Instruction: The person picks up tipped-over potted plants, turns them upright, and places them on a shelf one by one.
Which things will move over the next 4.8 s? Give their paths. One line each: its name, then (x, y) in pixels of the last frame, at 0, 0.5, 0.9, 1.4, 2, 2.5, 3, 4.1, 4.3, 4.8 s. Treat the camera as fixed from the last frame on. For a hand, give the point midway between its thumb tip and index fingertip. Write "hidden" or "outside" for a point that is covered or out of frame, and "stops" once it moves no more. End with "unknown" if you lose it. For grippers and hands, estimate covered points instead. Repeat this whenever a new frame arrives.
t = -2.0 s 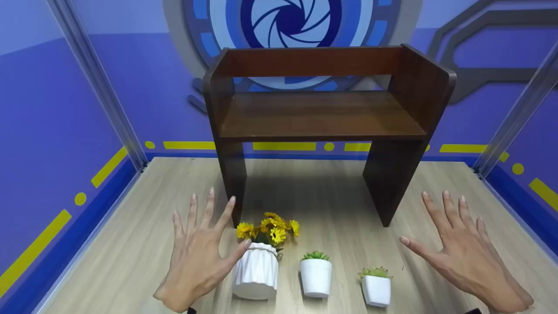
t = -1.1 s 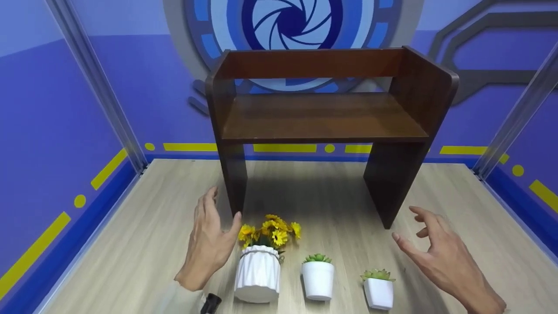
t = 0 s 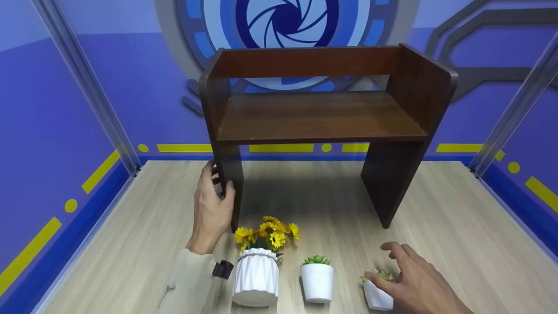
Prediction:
pale green succulent in square white pot: (377, 292) (377, 292) (377, 292) (377, 291) (377, 289) (377, 277) (376, 264) (389, 224) (388, 218) (392, 200)
right hand: (375, 265) (373, 275) (373, 277) (373, 283) (374, 283) (374, 276) (375, 263) (391, 225) (391, 220) (396, 203)

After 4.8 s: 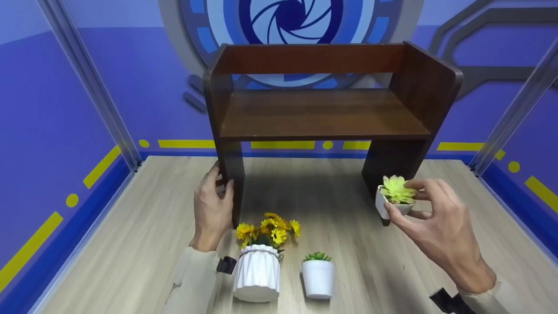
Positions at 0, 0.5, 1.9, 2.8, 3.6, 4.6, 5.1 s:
pale green succulent in square white pot: (395, 198) (395, 183) (388, 145) (389, 123) (383, 105) (380, 100) (383, 98)
right hand: (398, 201) (398, 185) (391, 147) (394, 124) (386, 105) (383, 98) (385, 97)

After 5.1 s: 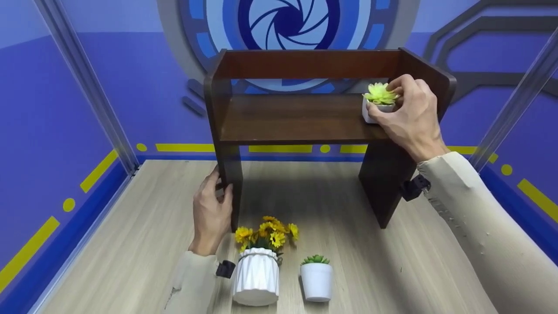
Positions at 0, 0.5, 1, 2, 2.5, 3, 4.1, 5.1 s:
right hand: (381, 102) (381, 102) (386, 109) (384, 148) (379, 169) (369, 187) (344, 219) (326, 243)

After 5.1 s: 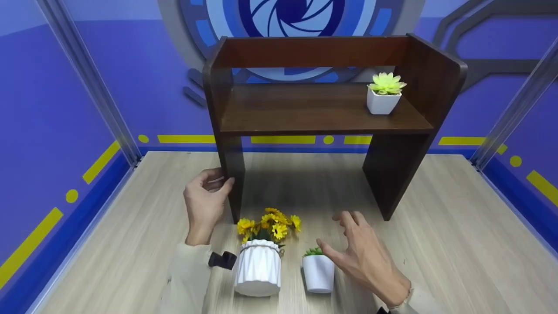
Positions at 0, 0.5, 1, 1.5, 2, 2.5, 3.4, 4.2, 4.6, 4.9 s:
green succulent in round white pot: (318, 270) (318, 270) (318, 270) (317, 269) (319, 261) (321, 251) (323, 233) (326, 217) (328, 210) (331, 204)
right hand: (328, 235) (319, 245) (315, 254) (315, 263) (317, 256) (320, 246) (322, 229) (325, 215) (329, 208) (331, 202)

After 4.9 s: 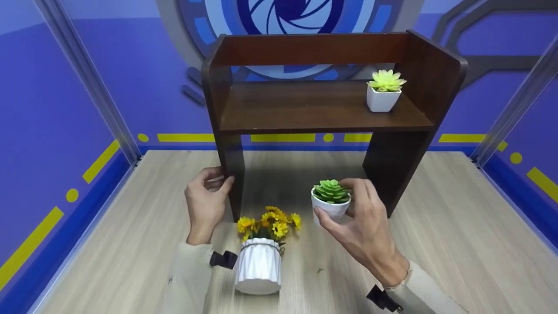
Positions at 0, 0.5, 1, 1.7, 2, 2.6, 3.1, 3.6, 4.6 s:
green succulent in round white pot: (330, 202) (327, 194) (330, 184) (333, 173) (334, 166) (338, 152) (342, 138) (346, 123) (338, 103)
right hand: (331, 200) (327, 192) (330, 183) (332, 171) (334, 165) (340, 148) (344, 134) (346, 117) (339, 98)

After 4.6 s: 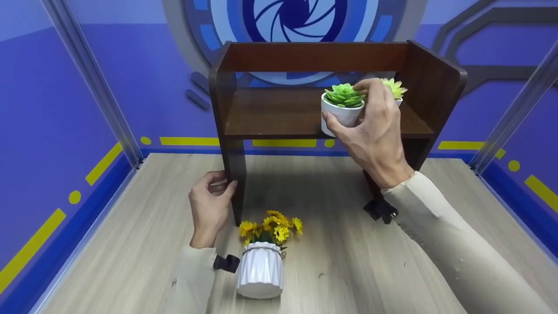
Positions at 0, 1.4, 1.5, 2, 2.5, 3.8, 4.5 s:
green succulent in round white pot: (342, 110) (332, 98) stops
right hand: (343, 105) (334, 94) (334, 93) (335, 90) (333, 93) (373, 117) (416, 139)

